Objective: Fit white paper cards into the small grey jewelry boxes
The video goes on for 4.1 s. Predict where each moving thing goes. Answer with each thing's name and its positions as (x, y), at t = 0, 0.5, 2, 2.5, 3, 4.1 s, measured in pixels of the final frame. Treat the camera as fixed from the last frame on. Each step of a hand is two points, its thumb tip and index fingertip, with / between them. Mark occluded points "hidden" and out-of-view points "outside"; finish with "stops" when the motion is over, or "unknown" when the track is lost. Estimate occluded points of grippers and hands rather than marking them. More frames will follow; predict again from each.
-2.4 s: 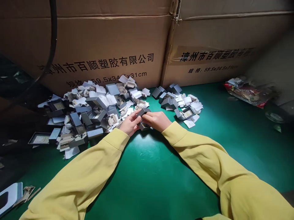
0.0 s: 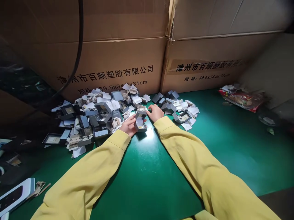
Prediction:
small grey hinged jewelry box: (141, 120) (141, 121) (138, 120) (142, 122) (143, 122) (147, 127)
folded white paper insert: (140, 122) (140, 123) (138, 121) (141, 123) (144, 123) (147, 128)
left hand: (136, 118)/(139, 113) (138, 120)/(141, 114) (135, 117)/(137, 112) (138, 120)/(140, 112) (140, 120)/(142, 114) (144, 124)/(146, 119)
right hand: (146, 110)/(148, 109) (145, 113)/(144, 107) (154, 122)/(153, 111) (155, 118)/(154, 113) (149, 119)/(146, 118) (149, 119)/(149, 119)

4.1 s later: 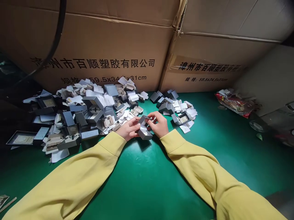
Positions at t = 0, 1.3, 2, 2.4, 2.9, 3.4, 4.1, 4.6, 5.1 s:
small grey hinged jewelry box: (145, 128) (135, 133) (133, 127) (135, 127) (136, 129) (133, 127) (134, 128) (136, 128) (132, 127)
folded white paper insert: (144, 129) (149, 124) (145, 120) stops
left hand: (141, 125)/(144, 119) (138, 123)/(144, 124) (135, 117)/(140, 119) (136, 118)/(142, 119) (139, 120)/(145, 119) (136, 118)/(142, 119) (136, 118)/(142, 119) (136, 117)/(142, 119) (133, 116)/(141, 118)
right hand: (147, 120)/(147, 120) (154, 118)/(151, 120) (147, 126)/(147, 114) stops

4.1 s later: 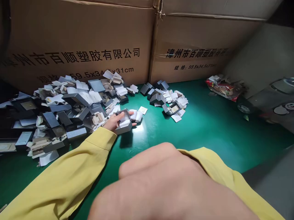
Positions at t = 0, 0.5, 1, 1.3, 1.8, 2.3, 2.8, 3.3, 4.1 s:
left hand: (124, 112)/(130, 113) (124, 112)/(131, 113) (121, 110)/(129, 112) (122, 111)/(130, 112) (122, 112)/(131, 112) (126, 116)/(133, 113) (127, 116)/(129, 112) (130, 121)/(129, 108) (125, 120)/(128, 113)

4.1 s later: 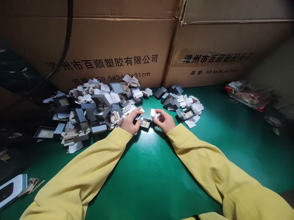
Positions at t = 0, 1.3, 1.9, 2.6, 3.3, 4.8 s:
folded white paper insert: (154, 114) (158, 113) (156, 113) (149, 118) (149, 121) (148, 122)
left hand: (141, 121)/(145, 114) (137, 117)/(143, 113) (140, 122)/(146, 112) (146, 125)/(147, 118) (147, 126)/(149, 119) (146, 125)/(150, 118)
right hand: (154, 120)/(154, 112) (157, 118)/(157, 112) (155, 118)/(155, 114) (150, 124)/(149, 115) (151, 128)/(150, 122) (151, 129)/(153, 129)

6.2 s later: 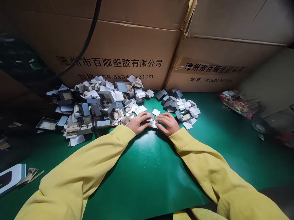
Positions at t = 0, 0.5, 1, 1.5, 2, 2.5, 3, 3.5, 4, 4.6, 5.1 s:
left hand: (150, 124)/(153, 118) (149, 124)/(153, 117) (149, 123)/(153, 117) (150, 123)/(152, 114) (149, 123)/(150, 113) (150, 124)/(151, 120) (149, 127)/(150, 124) stops
right hand: (156, 125)/(154, 121) (153, 125)/(151, 118) (153, 127)/(152, 123) (152, 125)/(152, 119) (153, 125)/(150, 120) (153, 126)/(150, 121) (152, 129)/(150, 126) (150, 128)/(150, 128) (152, 130)/(149, 127) (161, 119)/(160, 111) (159, 121)/(158, 116)

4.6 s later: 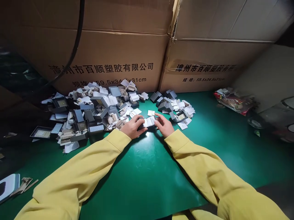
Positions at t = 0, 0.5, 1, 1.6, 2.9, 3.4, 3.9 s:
folded white paper insert: (149, 122) (150, 122) (151, 126) (152, 123) (151, 122) (150, 122) (149, 128)
left hand: (145, 129)/(144, 125) (146, 130)/(145, 125) (148, 133)/(148, 129) (149, 132)/(148, 126) (148, 130)/(145, 128) (148, 130)/(145, 127) (144, 119)/(151, 121)
right hand: (155, 121)/(154, 114) (154, 123)/(153, 119) (153, 122)/(155, 124) (151, 127)/(152, 117) (155, 123)/(154, 115) (155, 121)/(154, 116) (155, 121)/(150, 114)

